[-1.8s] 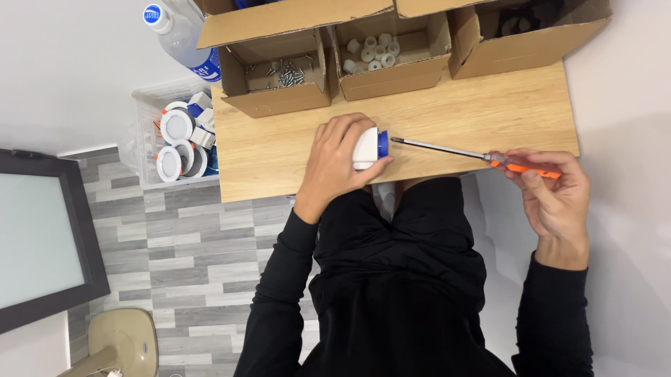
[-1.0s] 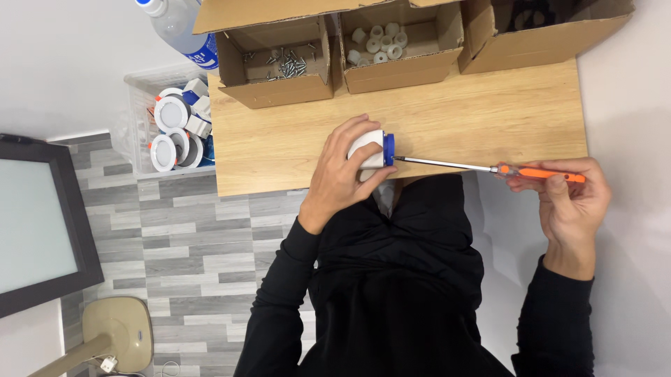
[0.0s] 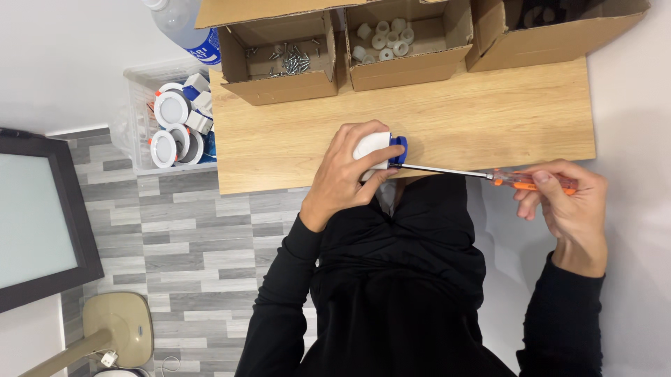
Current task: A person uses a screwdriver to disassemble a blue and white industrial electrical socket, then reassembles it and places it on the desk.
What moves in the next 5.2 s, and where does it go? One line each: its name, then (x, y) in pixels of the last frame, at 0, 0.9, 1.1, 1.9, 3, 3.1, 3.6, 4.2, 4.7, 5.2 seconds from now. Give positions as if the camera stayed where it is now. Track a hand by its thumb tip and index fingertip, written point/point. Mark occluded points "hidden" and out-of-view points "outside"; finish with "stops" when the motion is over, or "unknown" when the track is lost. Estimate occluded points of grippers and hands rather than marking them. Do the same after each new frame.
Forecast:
right hand: (537, 172)/(526, 177) (527, 185)/(536, 165) (518, 193)/(538, 172) (546, 167)/(523, 161) (523, 187)/(534, 164) (539, 161)/(523, 161) (518, 190)/(537, 170) (521, 180)/(539, 167) (528, 181)/(541, 172) (530, 186)/(544, 187)

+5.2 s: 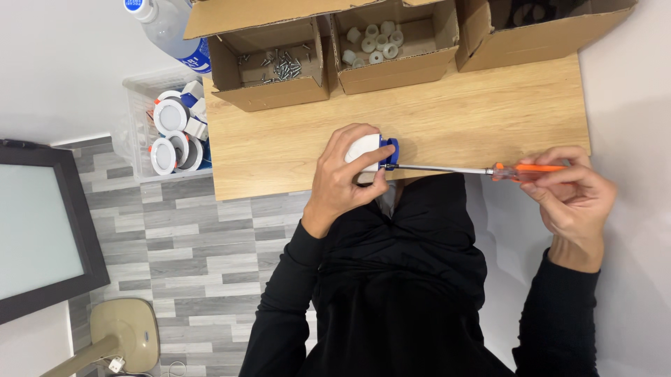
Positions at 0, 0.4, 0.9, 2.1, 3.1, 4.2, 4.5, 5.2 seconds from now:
orange-handled screwdriver: (490, 171) (500, 173) (523, 161) (512, 175) (492, 174) (488, 181) stops
white socket base: (364, 152) (366, 153) (365, 154) (371, 164) stops
left hand: (381, 163)/(390, 149) (391, 166)/(390, 147) (331, 112)/(330, 110) (400, 176)/(387, 152) (393, 177)/(390, 165) stops
right hand: (524, 186)/(538, 186) (535, 187)/(552, 193) (571, 175)/(588, 170) (573, 175)/(576, 169) (548, 172)/(554, 168) (527, 177)/(525, 172) (524, 188)/(538, 173) (546, 163)/(523, 160)

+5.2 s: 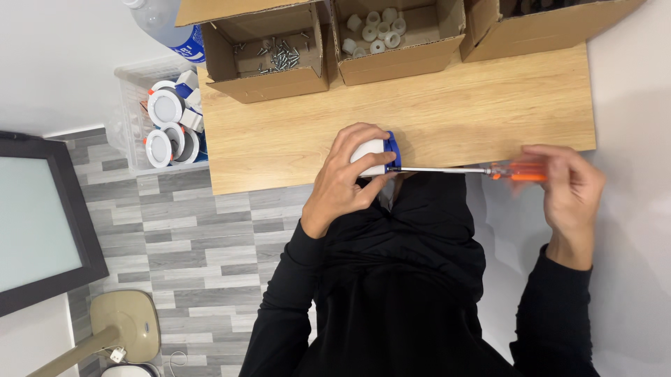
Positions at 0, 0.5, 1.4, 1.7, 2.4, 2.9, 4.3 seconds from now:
orange-handled screwdriver: (491, 171) (492, 166) (492, 173) (491, 169) (494, 166) (496, 169) (509, 174)
right hand: (552, 156)/(527, 152) (528, 178)/(542, 157) (532, 159)/(528, 151) (527, 180)/(541, 168) (532, 179)/(553, 161) (539, 173)/(551, 161) (559, 181)/(563, 174)

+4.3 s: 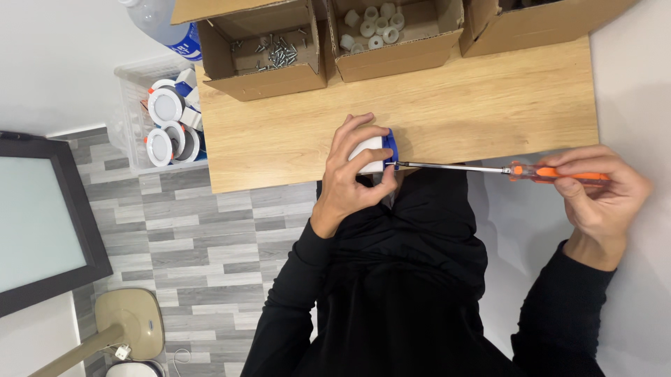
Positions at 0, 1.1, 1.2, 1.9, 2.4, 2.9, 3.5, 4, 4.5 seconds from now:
orange-handled screwdriver: (508, 171) (453, 96) stops
blue socket with hinged lid: (390, 149) (395, 157) (394, 157) (382, 136) (379, 140) (378, 147) (394, 161) (403, 165) (191, 121)
white socket base: (367, 155) (369, 158) (376, 160) (379, 151) (380, 153) (382, 159) (376, 147) stops
black rubber gasket: hidden hidden hidden hidden hidden hidden hidden (417, 157) (558, 15)
left hand: (393, 163)/(391, 158) (381, 136)/(369, 127) (408, 185)/(403, 128) (399, 160)/(400, 114) (399, 164)/(394, 123) (399, 169)/(395, 129) (412, 192)/(408, 145) (420, 195)/(410, 146) (226, 189)/(119, 101)
right hand: (559, 177)/(564, 171) (476, 109)/(485, 91) (477, 110)/(485, 96) (477, 111)/(487, 96) (478, 109)/(489, 95) (398, 176)/(413, 119) (412, 170)/(411, 126) (431, 143)/(430, 139) (604, 23)/(600, 23)

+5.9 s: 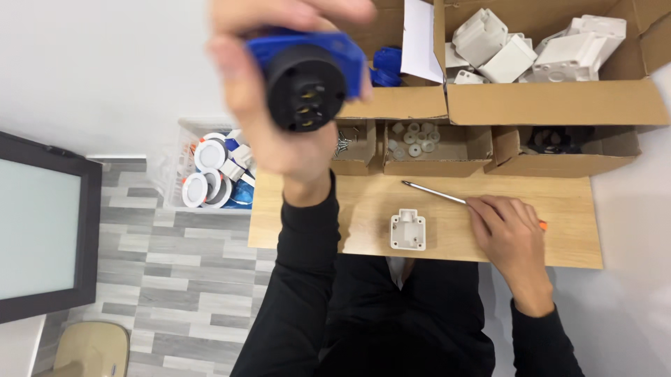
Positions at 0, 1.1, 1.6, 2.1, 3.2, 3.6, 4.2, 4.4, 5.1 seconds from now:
orange-handled screwdriver: (472, 204) (509, 231) (544, 223) (525, 244) (525, 201) (519, 192) (514, 204) (514, 204) (515, 192)
blue socket with hinged lid: (306, 79) (512, 149) (541, 153) (540, 164) (536, 125) (519, 117) (517, 135) (519, 132) (526, 112)
left hand: (221, 48)/(309, 25) (532, 82)/(551, 131) (558, 99)/(565, 140) (560, 112)/(572, 150) (531, 75)/(547, 112) (519, 74)/(533, 99) (519, 78)/(541, 113) (521, 75)/(542, 110) (520, 61)/(539, 93)
right hand: (473, 206)/(471, 201) (504, 246)/(519, 219) (550, 236)/(548, 224) (528, 259)/(536, 229) (525, 213)/(526, 198) (520, 214)/(521, 190) (526, 215)/(519, 200) (522, 217)/(520, 201) (515, 215)/(517, 187)

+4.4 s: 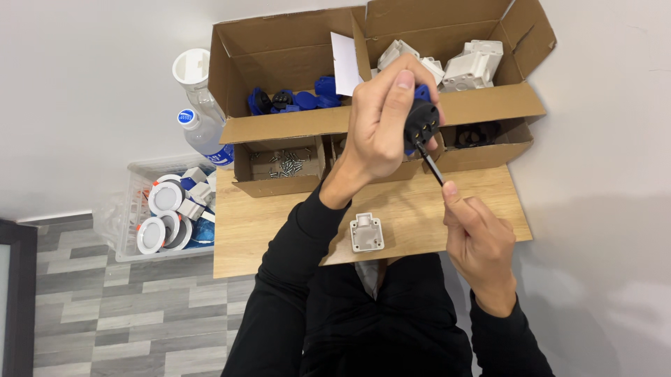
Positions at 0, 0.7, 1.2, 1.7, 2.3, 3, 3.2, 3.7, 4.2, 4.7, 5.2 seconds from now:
orange-handled screwdriver: (447, 191) (444, 179) (421, 210) (412, 203) (410, 193) stops
blue socket with hinged lid: (420, 120) (424, 106) (326, 71) (291, 55) (317, 48) (334, 26) (372, 46) (389, 61) (382, 76) (371, 76) (377, 82)
left hand: (409, 76)/(434, 103) (409, 68)/(432, 92) (315, 56)/(327, 34) (250, 67)/outside (310, 85)/(312, 23) (326, 90)/outside (354, 75)/outside (363, 61)/(411, 6) (341, 37)/(403, 25) (332, 28)/(414, 23) (340, 34)/(423, 26)
right hand: (455, 201)/(448, 186) (448, 199)/(444, 174) (420, 216)/(416, 205) (403, 208)/(397, 199) (406, 135)/(410, 117) (452, 74)/(454, 54) (429, 102)/(451, 55) (383, 94)/(413, 61) (372, 96)/(408, 75) (452, 113)/(427, 58) (482, 86)/(453, 74)

